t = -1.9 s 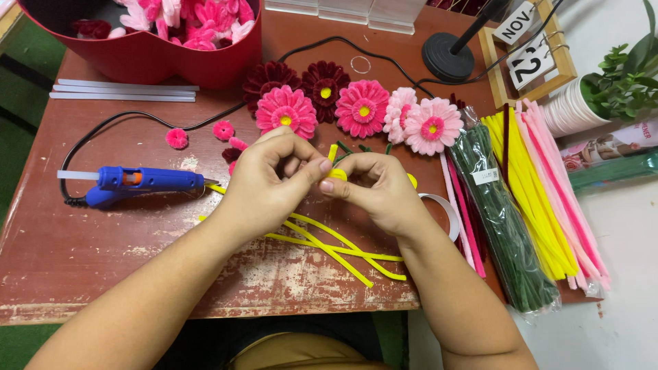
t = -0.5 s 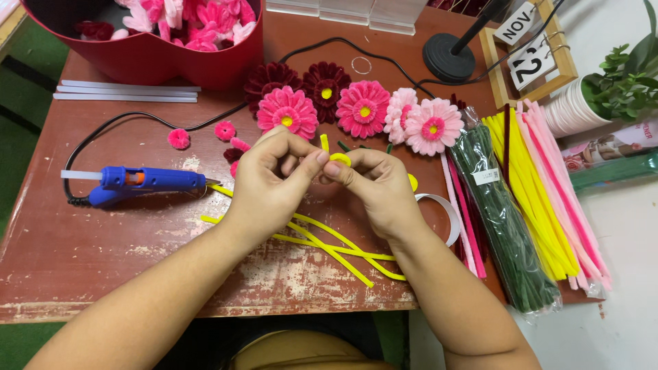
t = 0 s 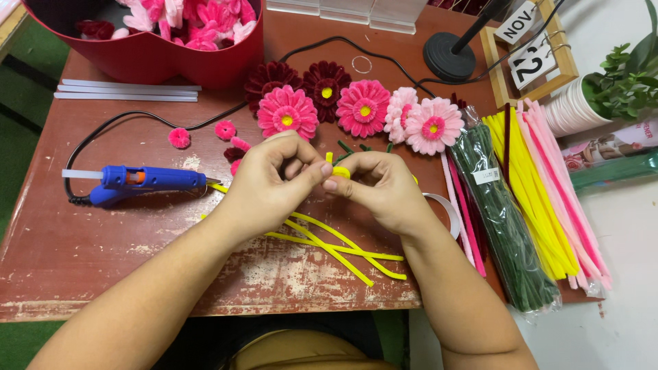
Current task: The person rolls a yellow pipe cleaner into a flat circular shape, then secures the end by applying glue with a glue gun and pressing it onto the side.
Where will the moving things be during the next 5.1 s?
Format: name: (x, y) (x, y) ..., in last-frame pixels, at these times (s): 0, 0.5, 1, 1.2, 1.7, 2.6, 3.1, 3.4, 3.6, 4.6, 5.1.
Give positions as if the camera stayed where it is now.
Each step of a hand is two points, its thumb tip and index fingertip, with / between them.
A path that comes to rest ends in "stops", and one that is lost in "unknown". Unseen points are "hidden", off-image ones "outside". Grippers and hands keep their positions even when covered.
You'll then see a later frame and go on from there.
coiled yellow pipe cleaner: (339, 173) (339, 181) (324, 155) (327, 155) (329, 154) (339, 155) (343, 152) (339, 157) (329, 174) (348, 145) (347, 144)
blue glue gun: (140, 181) (140, 181) (140, 181) (140, 181) (140, 181) (140, 181) (140, 181) (140, 181) (140, 181) (144, 182) (91, 152)
left hand: (327, 167)/(323, 171) (324, 182)/(319, 183) (313, 147)/(312, 155) (316, 147)/(314, 157) (320, 150)/(317, 158) (329, 174)/(336, 169) (333, 172)/(338, 165) (334, 163)/(340, 157) (333, 159)/(336, 152) (150, 211)/(136, 185) (140, 177)/(116, 158)
right hand: (320, 184)/(328, 182) (321, 197)/(326, 195) (320, 173)/(334, 148) (324, 167)/(328, 159) (328, 165)/(331, 163) (351, 154)/(351, 150) (354, 148)/(351, 145) (341, 158)/(344, 154) (333, 166)/(337, 161) (360, 145)/(360, 140) (360, 147)/(361, 139)

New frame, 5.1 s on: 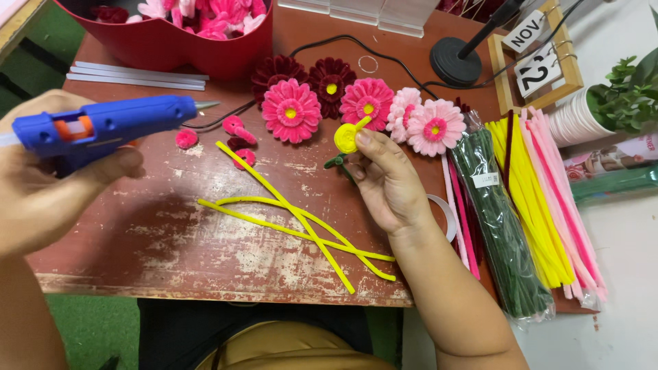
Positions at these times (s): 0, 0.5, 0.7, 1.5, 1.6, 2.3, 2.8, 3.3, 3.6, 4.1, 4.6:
blue glue gun: (98, 127) (254, 154) (262, 151) (271, 149) (270, 148) (275, 153) (274, 158) (219, 127) (137, 102) (160, 109) (162, 109)
left hand: (143, 156)/(121, 136) (273, 170)/(252, 152) (282, 167)/(255, 157) (285, 168)/(257, 162) (285, 167)/(258, 160) (289, 173)/(262, 165) (290, 178)/(267, 163) (234, 154)/(207, 138) (150, 126)/(140, 105) (171, 133)/(171, 115) unknown

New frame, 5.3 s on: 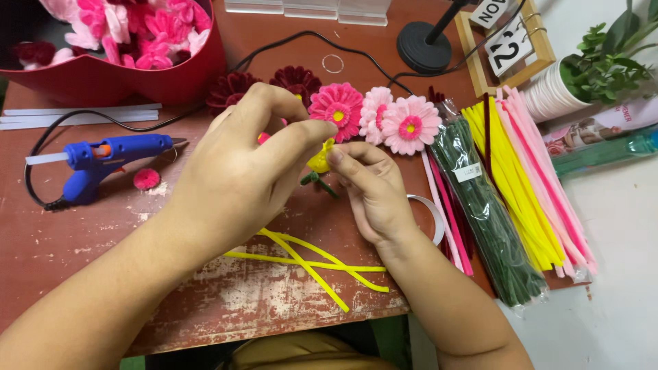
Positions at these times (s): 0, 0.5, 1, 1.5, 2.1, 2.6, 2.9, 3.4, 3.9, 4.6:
coiled yellow pipe cleaner: (321, 158) (322, 165) (330, 148) (336, 147) (330, 148) (326, 137) (327, 143) stops
left hand: (315, 143)/(323, 127) (310, 155)/(310, 146) (314, 154)/(313, 157) (325, 160)/(323, 156) (322, 168)/(312, 174) (315, 133)/(309, 133) (315, 139)/(308, 140) (318, 140)/(315, 137) (324, 147)/(316, 150) (328, 151)/(318, 150)
right hand: (334, 156)/(334, 151) (337, 157)/(338, 152) (344, 152)/(344, 147) (344, 148)/(345, 146) (347, 150)/(345, 148) (341, 150)/(343, 131) (337, 153)/(342, 143) (340, 152)/(343, 147) (338, 152)/(341, 152) (338, 153)/(341, 153)

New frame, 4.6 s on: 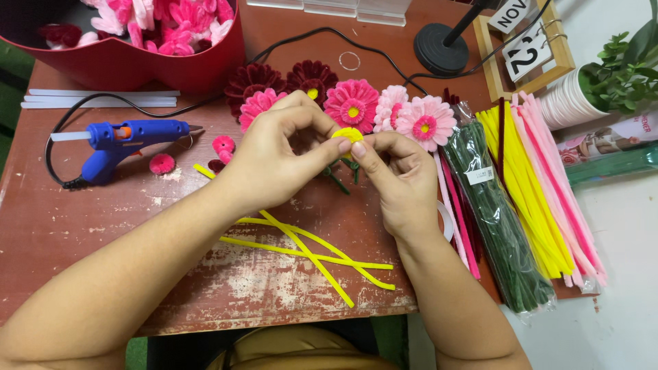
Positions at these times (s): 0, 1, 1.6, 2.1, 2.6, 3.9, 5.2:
left hand: (349, 145)/(339, 144) (341, 131)/(333, 136) (336, 118)/(331, 121) (342, 128)/(333, 135) (338, 118)/(328, 131) (334, 108)/(324, 131) (339, 130)/(334, 135)
right hand: (358, 147)/(360, 148) (366, 143)/(369, 141) (369, 140)/(377, 137) (370, 139)/(379, 124) (366, 141)/(368, 141) (358, 143)/(364, 142) (353, 149)/(353, 142)

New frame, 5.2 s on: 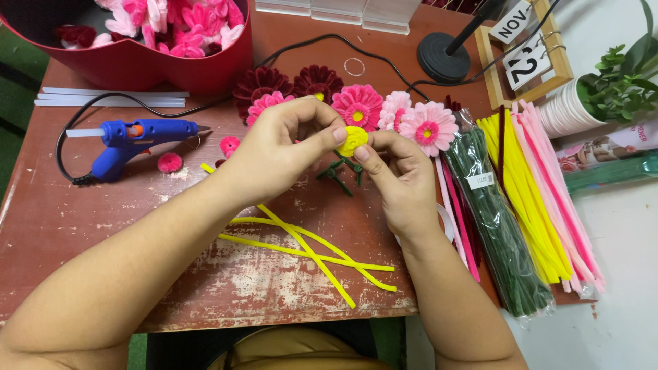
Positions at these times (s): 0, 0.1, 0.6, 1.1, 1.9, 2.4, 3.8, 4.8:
coiled yellow pipe cleaner: (352, 141) (351, 142) (360, 132) (354, 171) (353, 194) stops
long yellow pipe cleaner: (287, 228) (287, 228) (287, 228) (287, 228) (291, 229) (271, 102) (242, 98) (173, 113)
left hand: (346, 133)/(341, 137) (345, 132)/(341, 137) (347, 133)/(340, 135) (341, 162)/(338, 160) (276, 223)/(279, 210) (263, 84)/(267, 96) (337, 172)/(335, 187) (328, 153)/(326, 161)
right hand: (359, 151)/(359, 145) (358, 151)/(358, 145) (364, 146)/(368, 147) (459, 120)/(441, 104) (389, 133)/(375, 133) (375, 166)/(363, 150) (435, 137)/(424, 127) (346, 174)/(351, 160)

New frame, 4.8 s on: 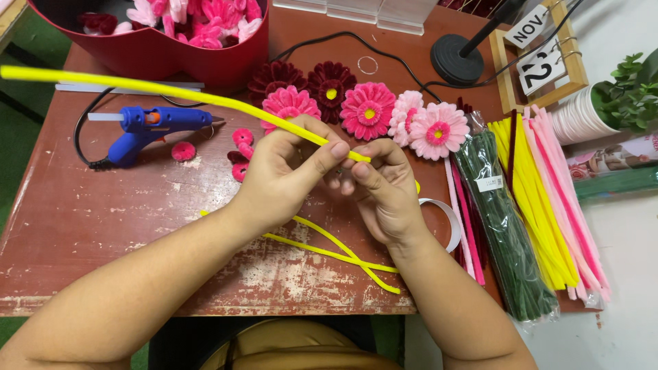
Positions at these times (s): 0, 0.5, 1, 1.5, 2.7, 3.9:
long yellow pipe cleaner: (200, 98) (217, 108) (212, 111) (209, 64) (204, 76) (465, 78)
left hand: (343, 147)/(340, 155) (346, 154)/(348, 149) (345, 150)/(347, 150) (339, 149)/(340, 144) (336, 141)/(330, 142) (335, 160)/(333, 160)
right hand: (358, 170)/(363, 157) (362, 167)/(373, 162) (366, 160)/(369, 153) (355, 164)/(364, 158) (347, 152)/(350, 147) (334, 177)/(337, 169)

